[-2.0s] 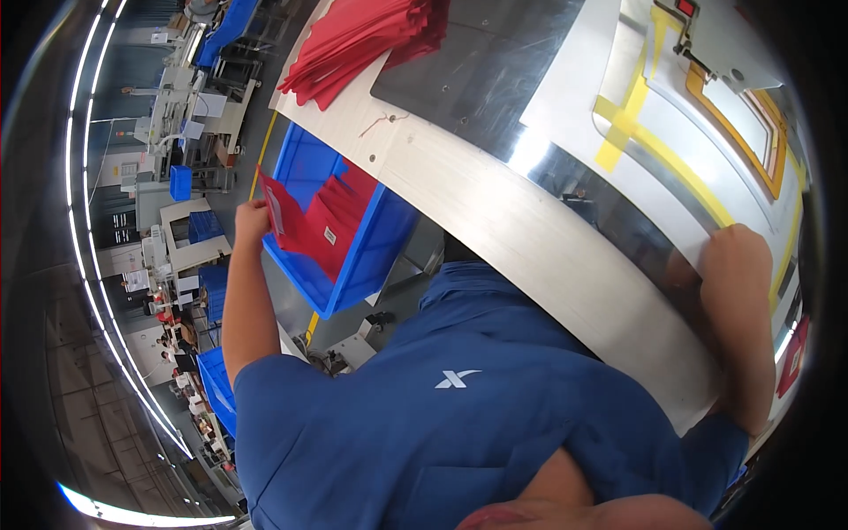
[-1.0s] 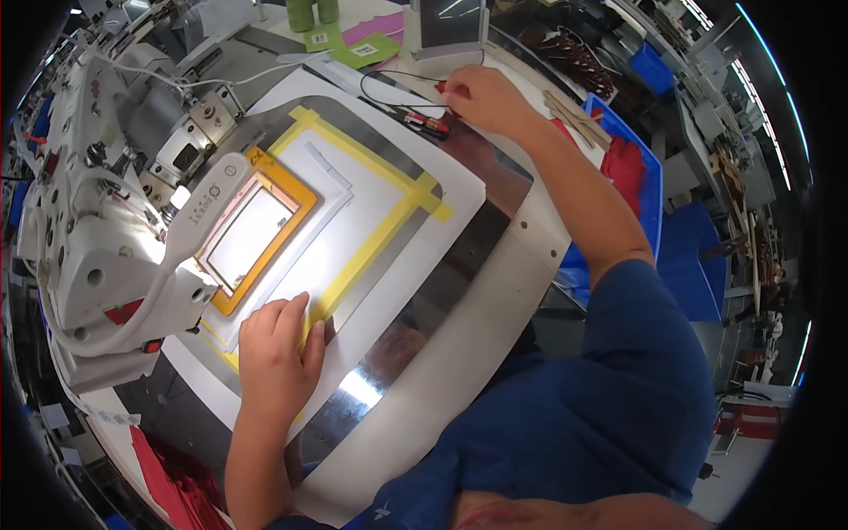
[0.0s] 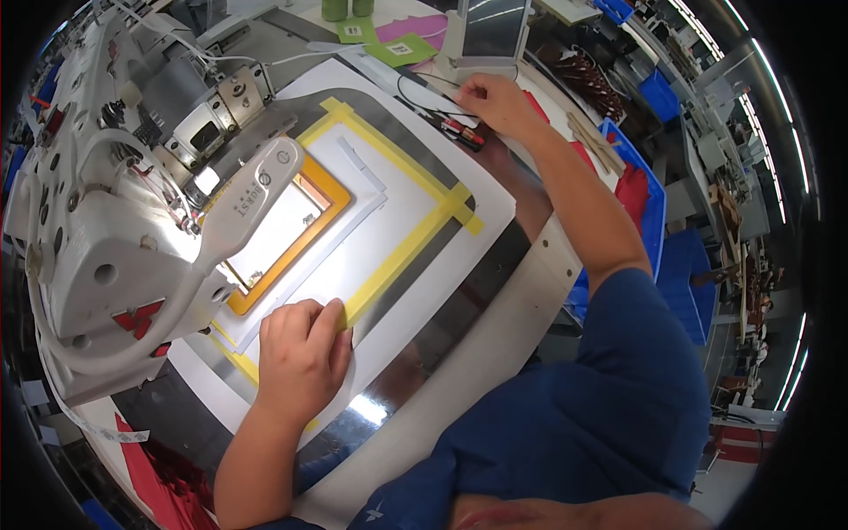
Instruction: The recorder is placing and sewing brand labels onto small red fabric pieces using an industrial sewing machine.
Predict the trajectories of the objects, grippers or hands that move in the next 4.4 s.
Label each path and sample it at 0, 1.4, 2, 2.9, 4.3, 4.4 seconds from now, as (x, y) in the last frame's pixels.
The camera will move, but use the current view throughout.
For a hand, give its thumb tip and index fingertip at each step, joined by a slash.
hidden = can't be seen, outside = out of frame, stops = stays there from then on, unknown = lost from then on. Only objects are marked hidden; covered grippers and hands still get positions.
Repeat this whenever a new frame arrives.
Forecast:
red fabric panel: (148, 477) (148, 477) (148, 477) (148, 477) (148, 477) (138, 505)
left hand: (340, 336)/(339, 308) (355, 363)/(286, 333) (400, 366)/(348, 295) (375, 338)/(325, 273) (215, 417)/(195, 402) (156, 469)/(144, 462)
right hand: (453, 102)/(464, 103) (337, 266)/(343, 251) (362, 293)/(360, 276) (369, 286)/(375, 269) (359, 258)/(367, 246) (376, 253)/(390, 244)

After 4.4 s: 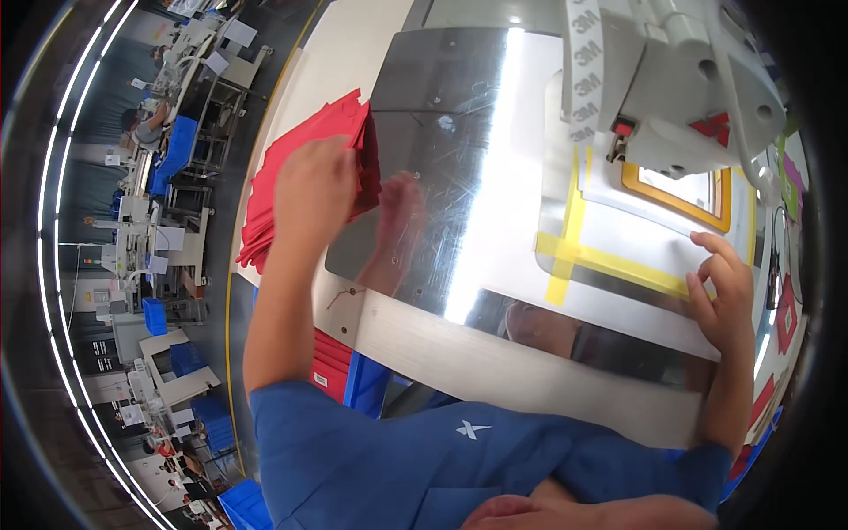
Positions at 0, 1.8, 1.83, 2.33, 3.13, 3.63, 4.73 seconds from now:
red fabric panel: (302, 148) (496, 150) (499, 148) (525, 152) (520, 155) (659, 178) (668, 198)
left hand: (347, 155)/(341, 139) (506, 252)/(504, 188) (507, 253)/(504, 187) (506, 248)/(489, 180) (475, 246)/(447, 187) (554, 237)/(533, 165) (574, 292)/(588, 216)
right hand: (697, 277)/(710, 284) (614, 285)/(620, 281) (607, 283)/(613, 275) (587, 270)/(606, 234) (585, 273)/(597, 231) (681, 282)/(701, 244) (692, 298)/(709, 291)

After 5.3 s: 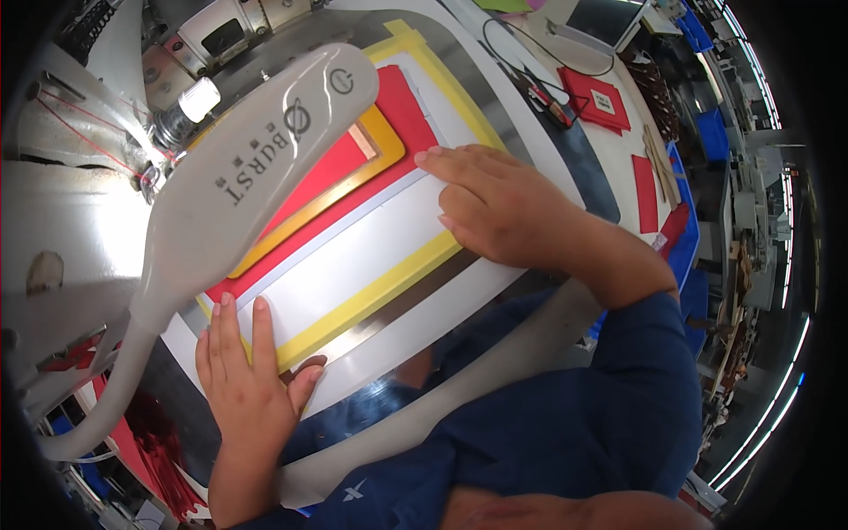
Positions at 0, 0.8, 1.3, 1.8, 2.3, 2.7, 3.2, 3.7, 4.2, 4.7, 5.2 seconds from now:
red fabric panel: (325, 179) (277, 174) (328, 181) (310, 226) stops
small red patch with white brand label: (595, 99) (595, 99) (595, 99) (583, 95) (584, 100) (430, 139) (335, 170) (253, 204) (249, 217) stops
left hand: (322, 363)/(257, 302) (318, 354)/(239, 299) (308, 349)/(234, 291) (277, 313)/(217, 251) (269, 339)/(210, 299) (323, 323)/(274, 270) (318, 312)/(264, 251) (309, 306)/(247, 248) (292, 296)/(242, 248) (301, 304)/(242, 247) (305, 303)/(244, 243)
right hand: (451, 215)/(461, 204) (461, 206)/(471, 200) (454, 216)/(465, 206) (586, 94)/(586, 89) (611, 109)/(607, 96) (477, 117)/(456, 110) (289, 166)/(275, 166) (277, 178)/(276, 171) (254, 188)/(241, 182) (252, 192)/(228, 186) (247, 195)/(224, 188)

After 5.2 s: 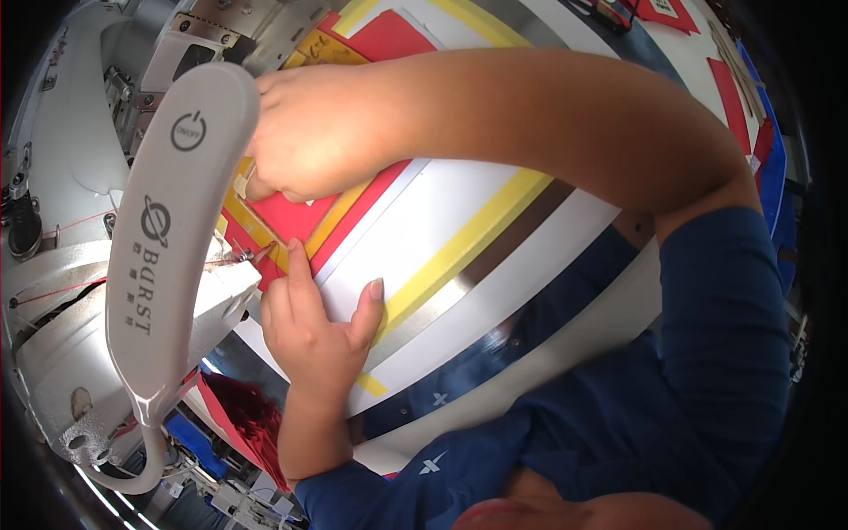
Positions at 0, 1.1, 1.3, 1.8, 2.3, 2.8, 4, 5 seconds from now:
small red patch with white brand label: (294, 212) (289, 235) (287, 240) (315, 204) (309, 215) (302, 226) (334, 242) (347, 222)
left hand: (373, 283)/(294, 242) (464, 276)/(386, 202) (467, 275)/(395, 197) (464, 278)/(385, 195) (461, 285)/(382, 196) (470, 299)/(398, 204) (470, 336)/(409, 260) (414, 287)/(330, 225)
right hand: (284, 194)/(262, 193) (311, 153)/(292, 146) (308, 159)/(276, 155) (317, 161)/(289, 148) (300, 169)/(270, 139) (308, 169)/(292, 160) (426, 137)/(407, 117) (438, 166)/(413, 138)

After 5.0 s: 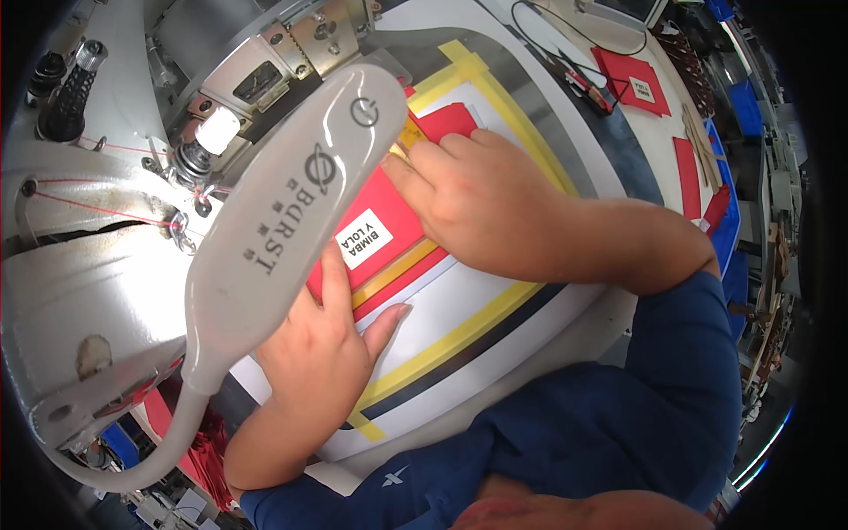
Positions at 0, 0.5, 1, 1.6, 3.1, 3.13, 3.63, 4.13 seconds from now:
small red patch with white brand label: (368, 235) (371, 232) (364, 222) (365, 230) (287, 286) (292, 278) (307, 306) (300, 303)
left hand: (391, 310)/(326, 239) (391, 311)/(328, 239) (401, 303)/(338, 235) (400, 304)/(341, 241) (327, 333)/(270, 263) (329, 333)/(274, 262) (340, 323)/(296, 246) (334, 319)/(294, 243)
right hand: (434, 204)/(418, 176) (439, 219)/(418, 181) (445, 205)/(415, 165) (431, 205)/(402, 169) (357, 273)/(342, 259) (352, 277)/(337, 261) (365, 294)/(347, 277) (375, 291)/(361, 278)

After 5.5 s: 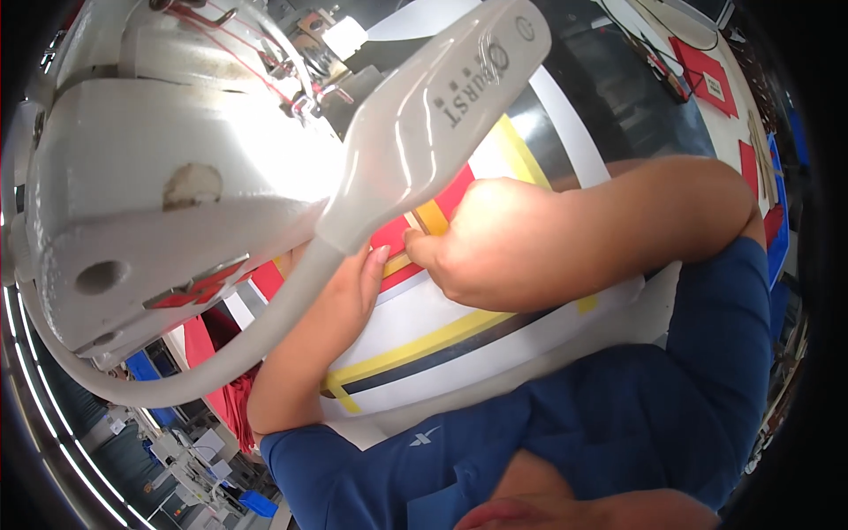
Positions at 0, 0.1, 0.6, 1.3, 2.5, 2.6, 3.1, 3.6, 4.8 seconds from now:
red fabric panel: (400, 274) (400, 274) (400, 274) (400, 274) (400, 274) (359, 214) (415, 153) (261, 281) (319, 480)
small red patch with white brand label: (388, 235) (388, 235) (388, 235) (388, 235) (388, 235) (388, 235) (388, 235) (260, 258) hidden
left hand: (373, 254)/(367, 204) (371, 255)/(366, 205) (371, 257)/(371, 201) (329, 196)/(334, 159) (240, 225)/(223, 212) (238, 222)/(222, 209) (288, 198)/(280, 179) (232, 298)/(222, 291) (300, 486)/(296, 480)
right hand: (486, 267)/(457, 243) (480, 268)/(451, 246) (490, 271)/(479, 253) (460, 240)/(413, 195) (498, 262)/(448, 223) (506, 279)/(458, 240) (578, 305)/(543, 276) (571, 295)/(541, 268) (565, 270)/(556, 238)

